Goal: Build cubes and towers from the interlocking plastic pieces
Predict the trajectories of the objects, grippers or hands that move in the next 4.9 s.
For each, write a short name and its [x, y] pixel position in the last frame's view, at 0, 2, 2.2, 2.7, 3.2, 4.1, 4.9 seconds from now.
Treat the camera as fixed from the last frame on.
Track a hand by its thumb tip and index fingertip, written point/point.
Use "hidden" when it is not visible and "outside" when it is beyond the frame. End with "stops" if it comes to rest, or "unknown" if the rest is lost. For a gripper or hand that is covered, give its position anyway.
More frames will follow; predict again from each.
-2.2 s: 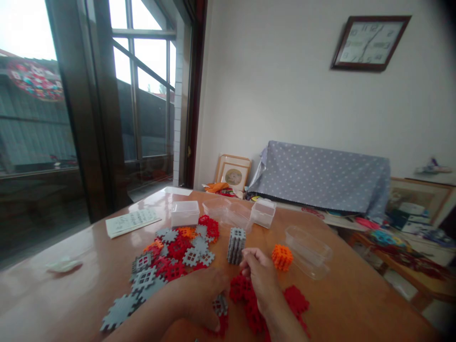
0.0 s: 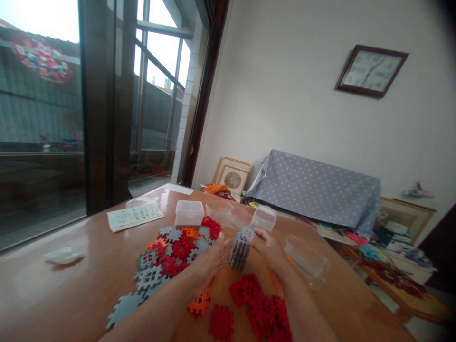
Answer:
gray plastic window tile: outside outside outside outside outside [234, 257] [237, 249]
left hand: [224, 236]/[235, 241] [229, 231]/[238, 229] [214, 224]/[226, 225] [196, 216]/[208, 226] [199, 220]/[204, 227] [232, 253]/[229, 253] [228, 244]/[226, 246]
right hand: [251, 240]/[253, 230] [271, 244]/[260, 240] [268, 245]/[260, 247] outside outside/[203, 340] [244, 259]/[243, 248] [242, 262]/[245, 242]

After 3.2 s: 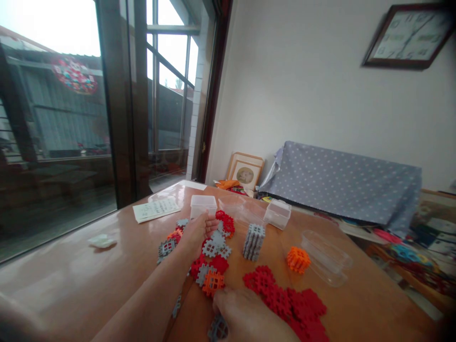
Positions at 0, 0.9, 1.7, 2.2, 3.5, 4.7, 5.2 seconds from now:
gray plastic window tile: [218, 329] [246, 247] [249, 240] [260, 225] [256, 228] stops
left hand: [211, 212]/[217, 219] [243, 243]/[240, 243] [239, 235]/[237, 237] [232, 230]/[232, 237] [220, 222]/[219, 226] [211, 247]/[213, 239] [213, 244]/[215, 239]
right hand: outside/[218, 319] [255, 249]/[254, 240] [254, 253]/[257, 234] [264, 230]/[266, 220] [258, 230]/[257, 224] [236, 257]/[231, 256] [234, 259]/[230, 259]

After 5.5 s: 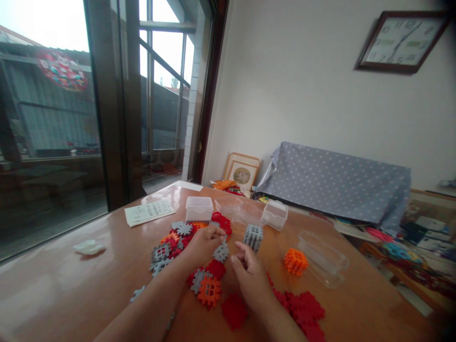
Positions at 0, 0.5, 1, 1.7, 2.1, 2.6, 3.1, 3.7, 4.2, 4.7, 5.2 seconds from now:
gray plastic window tile: [219, 238] [231, 248] [233, 245] [248, 237] [258, 227] [255, 229] stops
gray plastic window tile: [221, 253] [221, 253] [221, 253] [221, 253] [221, 253] [221, 253] [221, 253] [221, 253] [218, 247] [227, 242] [229, 241]
left hand: [225, 239]/[225, 238] [226, 230]/[231, 236] [229, 237]/[228, 240] [229, 233]/[229, 237] [226, 231]/[224, 236] [226, 231]/[223, 237] [214, 246]/[218, 247] [214, 253]/[214, 254] [214, 248]/[213, 254] [218, 233]/[220, 240] [223, 233]/[220, 241]
right hand: [234, 258]/[234, 246] [242, 250]/[239, 257] [242, 253]/[244, 237] [252, 248]/[255, 233] [265, 232]/[267, 224] [263, 233]/[265, 224] [236, 254]/[232, 255] [219, 259]/[224, 261] [228, 251]/[226, 253] [238, 245]/[237, 251] [234, 249]/[239, 234]

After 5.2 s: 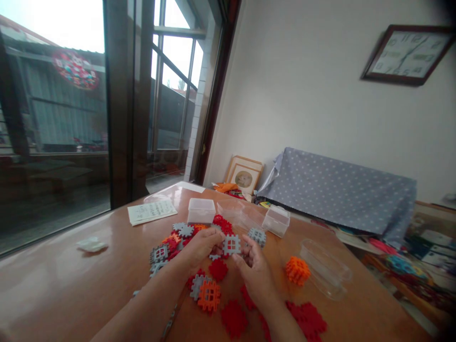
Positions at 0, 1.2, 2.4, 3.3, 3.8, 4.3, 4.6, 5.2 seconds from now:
gray plastic window tile: [232, 245] [264, 229] [267, 229] [259, 231] stops
left hand: [226, 236]/[222, 245] [230, 236]/[229, 242] [231, 238]/[229, 245] [231, 238]/[229, 246] [231, 238]/[230, 245] [232, 239]/[229, 246] [227, 233]/[225, 239] [188, 206]/[194, 213]
right hand: [236, 254]/[242, 239] [268, 236]/[271, 228] [272, 234]/[271, 228] [261, 240]/[263, 223] [262, 240]/[263, 224] [263, 239]/[263, 222] [276, 235]/[274, 227] outside/[150, 329]

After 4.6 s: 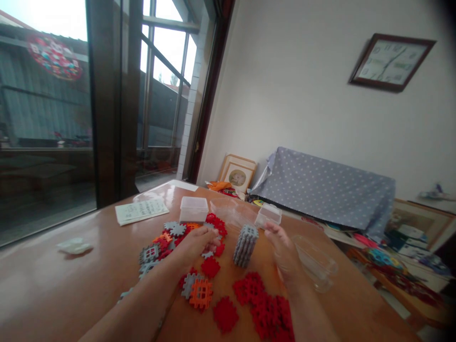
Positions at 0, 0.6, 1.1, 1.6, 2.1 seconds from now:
left hand: [219, 231]/[218, 237] [180, 205]/[187, 211] [201, 219]/[208, 225] [235, 219]/[244, 234] [243, 220]/[258, 240]
right hand: [268, 232]/[266, 224] outside/[139, 331] [229, 276]/[220, 275] [278, 238]/[258, 235] [272, 233]/[246, 239]

